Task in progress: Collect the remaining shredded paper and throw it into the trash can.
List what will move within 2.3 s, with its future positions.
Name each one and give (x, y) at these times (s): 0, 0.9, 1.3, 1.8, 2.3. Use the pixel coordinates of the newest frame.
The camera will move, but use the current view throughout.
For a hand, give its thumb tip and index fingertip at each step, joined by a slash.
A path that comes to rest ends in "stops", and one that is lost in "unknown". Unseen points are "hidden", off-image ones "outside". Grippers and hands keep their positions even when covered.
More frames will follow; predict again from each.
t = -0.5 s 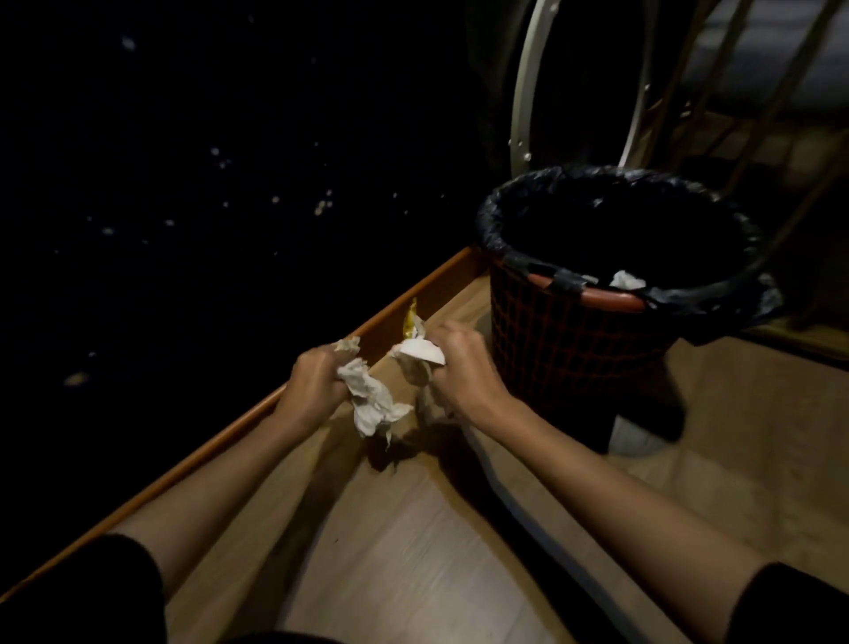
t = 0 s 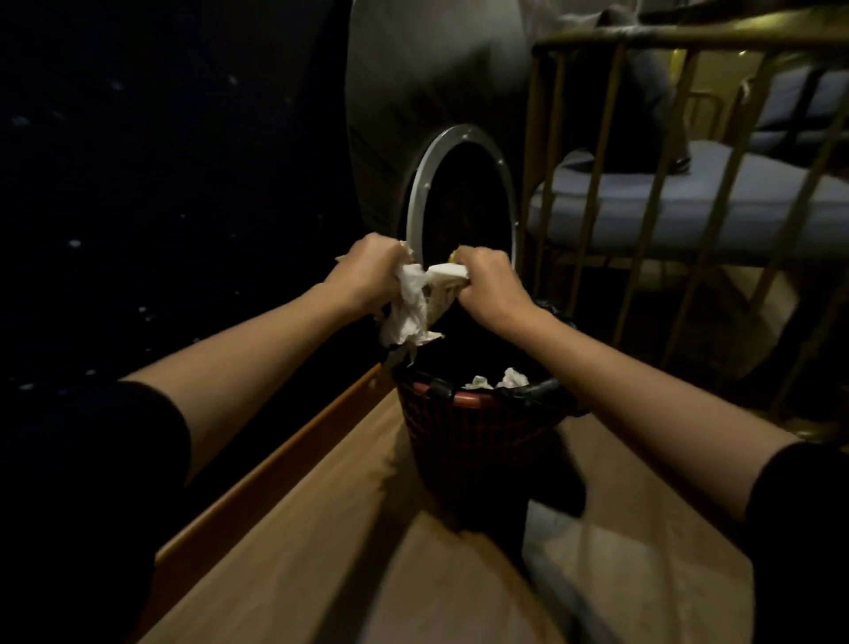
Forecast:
bunch of white and yellow paper: (446, 283) (504, 374) stops
small torn paper scrap: hidden (372, 551) (372, 551) (363, 560) (393, 349)
left hand: (404, 284)/(396, 284) (355, 329)/(364, 320) (332, 536)/(336, 498) (339, 532)/(345, 505) (367, 357)/(372, 335)
right hand: (466, 284)/(458, 274) (409, 350)/(405, 341) (370, 533)/(362, 511) (374, 548)/(367, 545) (414, 342)/(401, 341)

